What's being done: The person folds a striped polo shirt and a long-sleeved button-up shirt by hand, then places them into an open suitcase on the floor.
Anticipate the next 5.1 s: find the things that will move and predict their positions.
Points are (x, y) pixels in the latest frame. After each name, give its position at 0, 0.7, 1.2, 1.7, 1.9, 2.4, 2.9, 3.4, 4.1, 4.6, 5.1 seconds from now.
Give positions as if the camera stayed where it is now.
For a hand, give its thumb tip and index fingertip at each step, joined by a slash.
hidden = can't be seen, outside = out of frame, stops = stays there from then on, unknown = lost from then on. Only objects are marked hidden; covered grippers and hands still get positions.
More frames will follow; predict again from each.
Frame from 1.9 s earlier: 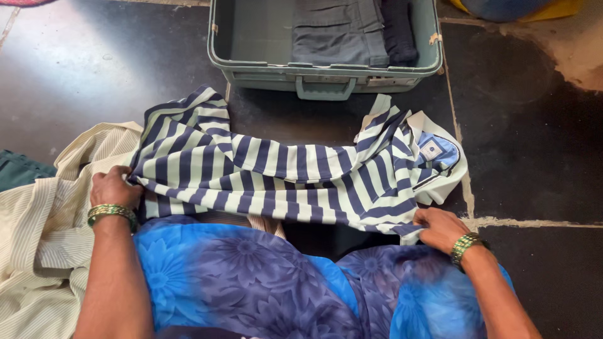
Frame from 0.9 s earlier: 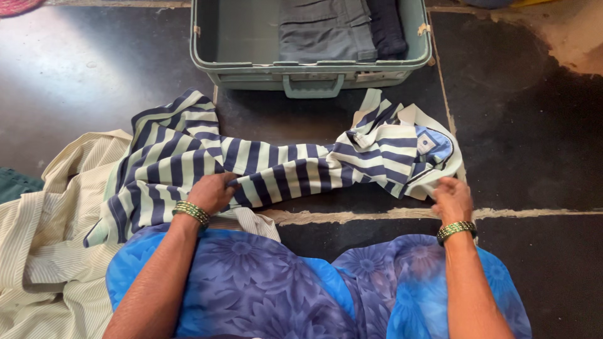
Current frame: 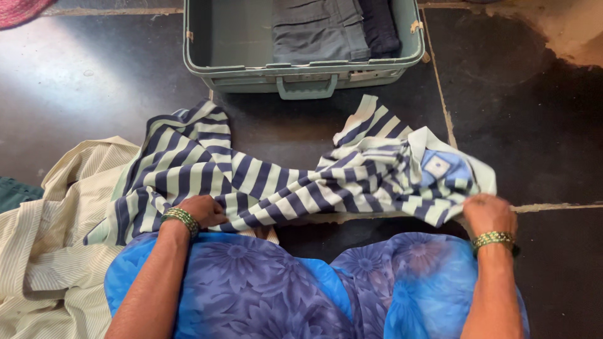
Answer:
navy and white striped polo shirt: (287, 193) (288, 197) (274, 189) (265, 186) (267, 185) (264, 186) (277, 192) (282, 198) (294, 179) (303, 181) (305, 182)
left hand: (227, 219)/(222, 216) (213, 183)/(207, 151) (157, 177)/(153, 174) (309, 185)/(302, 161) (305, 186)/(306, 182) (302, 181)/(303, 173) (330, 223)/(327, 213) (347, 263)/(348, 249) (336, 236)/(336, 219) (227, 169)/(221, 154) (184, 172)/(155, 152)
right hand: (466, 202)/(468, 202) (449, 201)/(463, 177) (455, 212)/(454, 202) (443, 201)/(454, 178) (445, 202)/(449, 180) (440, 196)/(446, 180) (441, 196)/(443, 181) (452, 178)/(451, 166) (428, 128)/(426, 120) (436, 167)/(439, 149) (460, 209)/(461, 196)

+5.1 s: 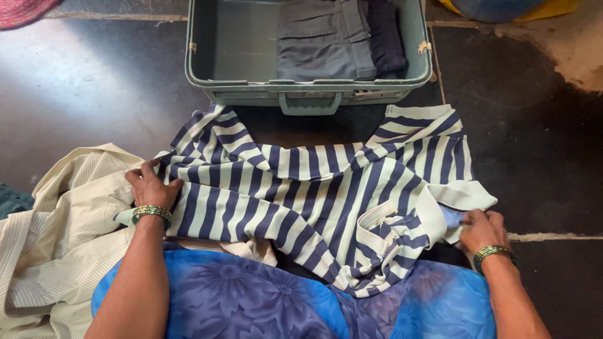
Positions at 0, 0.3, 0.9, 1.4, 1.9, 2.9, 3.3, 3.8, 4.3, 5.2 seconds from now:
navy and white striped polo shirt: (306, 198) (305, 196) (303, 197) (298, 200) (301, 202) (300, 187) (297, 191) (301, 195) (302, 202) (272, 206)
left hand: (182, 183)/(152, 160) (177, 183)/(144, 161) (163, 182)/(148, 165) (143, 184)/(131, 169) (199, 142)/(172, 114) (140, 160)/(113, 141) (154, 204)/(131, 192) (142, 207)/(125, 203) (141, 207)/(125, 203) (83, 211)/(58, 206)
right hand: (467, 234)/(468, 219) (491, 244)/(501, 237) (471, 220)/(470, 208) (472, 220)/(487, 198) (467, 220)/(476, 199) (465, 167)/(477, 156) (430, 198)/(435, 178) (469, 229)/(490, 211) (493, 247)/(509, 231) (418, 211)/(413, 199)

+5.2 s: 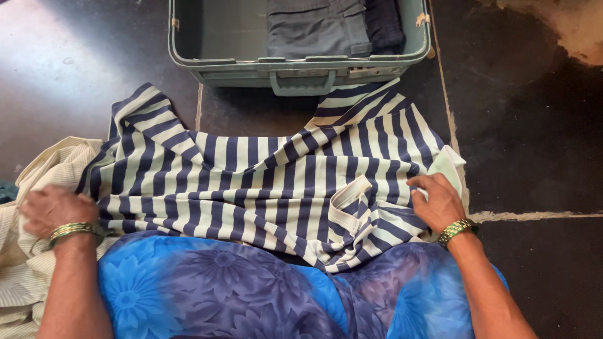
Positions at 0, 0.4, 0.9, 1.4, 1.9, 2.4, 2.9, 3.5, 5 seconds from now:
navy and white striped polo shirt: (269, 190) (278, 191) (273, 190) (273, 177) (273, 180) (281, 182) (281, 183) (289, 183) (310, 167)
left hand: (80, 197)/(54, 193) (265, 195)/(268, 178) (313, 237)/(324, 227) (305, 175)/(305, 146) (291, 168)/(291, 153) (284, 173)/(295, 164) (283, 178)/(292, 173) (280, 178)/(284, 173) (214, 132)/(216, 122)
right hand: (417, 193)/(412, 182) (422, 218)/(422, 216) (381, 148)/(377, 137) (407, 87)/(407, 81) (401, 96)/(398, 86) (453, 125)/(447, 120) (412, 134)/(406, 118) (436, 171)/(431, 156) (412, 164)/(401, 146)

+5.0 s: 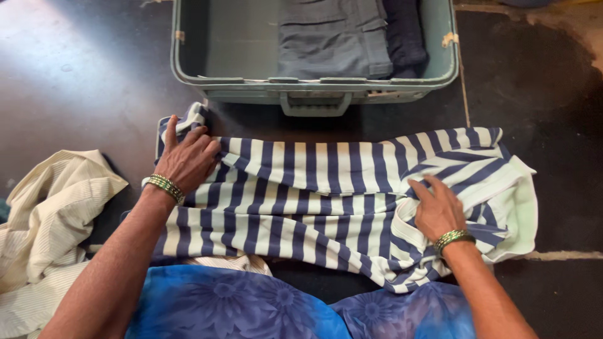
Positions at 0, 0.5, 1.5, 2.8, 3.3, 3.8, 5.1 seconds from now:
navy and white striped polo shirt: (316, 200) (313, 205) (306, 188) (284, 192) (311, 194) (326, 195) (326, 203)
left hand: (214, 159)/(215, 148) (146, 142)/(151, 136) (142, 126)/(140, 125) (174, 162)/(162, 144) (200, 223)/(200, 203) (189, 223)/(191, 208) (170, 247)/(176, 230)
right hand: (427, 200)/(416, 180) (421, 202)/(411, 180) (205, 120)/(193, 97) (352, 235)/(336, 219) (425, 251)/(437, 218) (467, 252)/(471, 237) (486, 268)/(477, 240)

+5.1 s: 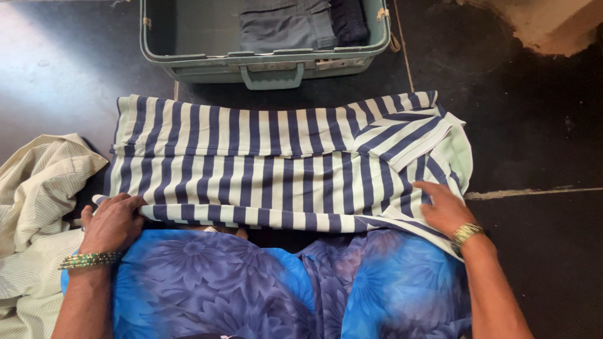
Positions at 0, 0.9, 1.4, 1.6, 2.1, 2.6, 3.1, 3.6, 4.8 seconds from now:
navy and white striped polo shirt: (283, 165) (285, 161) (285, 163) (285, 165) (287, 164) (287, 153) (288, 152) stops
left hand: (140, 218)/(145, 204) (123, 214)/(122, 198) (122, 215)/(123, 198) (123, 215)/(121, 201) (124, 210)/(119, 198) (141, 138)/(127, 117) (194, 161)/(184, 150) (195, 166)/(186, 154) (204, 159)/(195, 149)
right hand: (426, 207)/(417, 185) (430, 215)/(421, 196) (402, 215)/(397, 201) (403, 218)/(400, 211) (415, 212)/(403, 201) (429, 133)/(432, 109) (427, 156)/(435, 136) (455, 117)/(454, 111) (382, 168)/(375, 159)

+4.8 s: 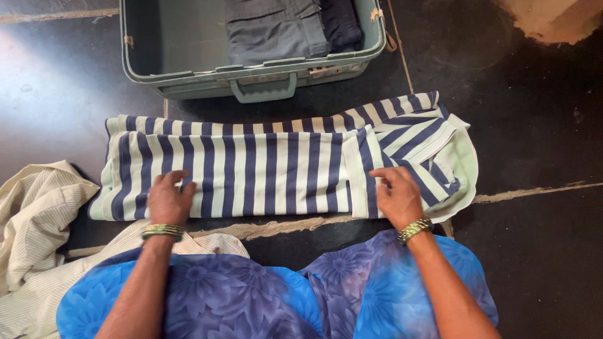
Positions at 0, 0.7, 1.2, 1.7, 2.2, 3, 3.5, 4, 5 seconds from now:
navy and white striped polo shirt: (281, 169) (275, 170) (282, 169) (290, 168) (289, 165) (286, 163) (289, 161) stops
left hand: (193, 184)/(184, 173) (348, 164)/(340, 164) (304, 179)/(299, 178) (346, 171)/(343, 176) (347, 150)/(336, 139) (348, 140)/(345, 130) (348, 112)/(349, 106) (344, 109)/(354, 104) (332, 133)/(348, 120)
right hand: (381, 184)/(373, 174) (339, 241)/(334, 234) (335, 254)/(328, 245) (330, 267)/(319, 259) (402, 170)/(406, 158) (437, 142)/(444, 139) (444, 150)/(445, 120) (448, 150)/(443, 127) (442, 166)/(430, 151)

